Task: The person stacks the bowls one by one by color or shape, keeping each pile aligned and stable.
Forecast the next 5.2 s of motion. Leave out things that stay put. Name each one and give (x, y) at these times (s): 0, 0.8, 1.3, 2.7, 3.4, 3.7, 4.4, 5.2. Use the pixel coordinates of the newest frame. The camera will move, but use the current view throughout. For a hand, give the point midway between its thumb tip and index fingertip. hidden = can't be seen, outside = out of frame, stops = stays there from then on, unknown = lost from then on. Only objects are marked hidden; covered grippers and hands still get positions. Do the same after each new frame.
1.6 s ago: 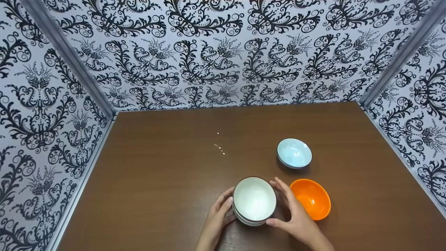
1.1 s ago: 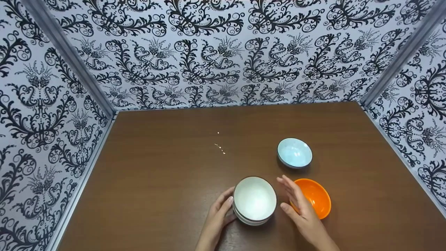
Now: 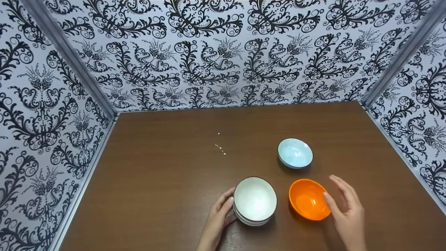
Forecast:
right hand: (329, 188) (337, 196) (334, 201) (327, 205) (326, 206) (327, 207) (327, 206) (331, 205)

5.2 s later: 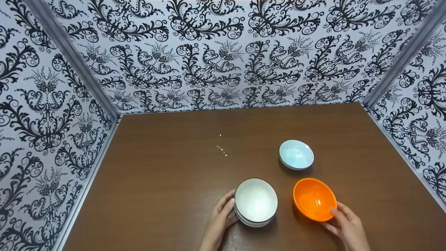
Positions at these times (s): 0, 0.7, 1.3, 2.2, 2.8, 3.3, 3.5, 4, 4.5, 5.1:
orange bowl: (315, 199) (319, 197) (320, 191) (316, 184) (305, 179) (294, 181) (290, 182) (281, 184) (276, 185) (271, 189)
right hand: (333, 206) (334, 202) (339, 199) (335, 190) (324, 185) (312, 184) (308, 184) (298, 184) (293, 186) (290, 187)

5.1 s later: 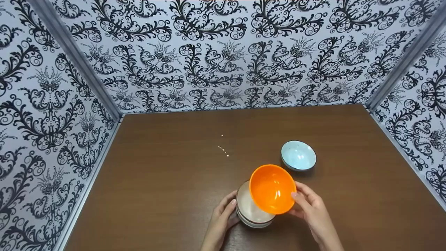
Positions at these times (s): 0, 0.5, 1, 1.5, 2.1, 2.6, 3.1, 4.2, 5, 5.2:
orange bowl: (273, 190) (268, 193) (262, 198) (259, 200) stops
right hand: (292, 188) (286, 190) (281, 192) (278, 194) (278, 195) (278, 195) (278, 195) (279, 193) (286, 192) (288, 193)

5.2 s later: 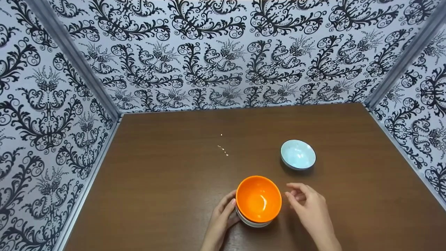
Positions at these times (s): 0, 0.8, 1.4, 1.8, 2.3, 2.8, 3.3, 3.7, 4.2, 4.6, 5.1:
right hand: (287, 192) (293, 194) (294, 196) (298, 195) (302, 189) (308, 181) (312, 176) (311, 174) (311, 170) stops

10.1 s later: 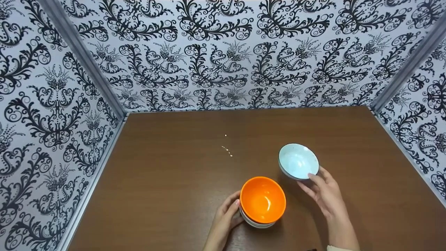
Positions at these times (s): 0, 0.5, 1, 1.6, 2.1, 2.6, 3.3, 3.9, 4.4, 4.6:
light blue bowl: (299, 162) (296, 164) (295, 164) (294, 164) (288, 168) (279, 177) (270, 186) (265, 193) (264, 196) (264, 197)
right hand: (315, 171) (312, 173) (310, 172) (310, 172) (304, 174) (296, 178) (288, 182) (283, 186) stops

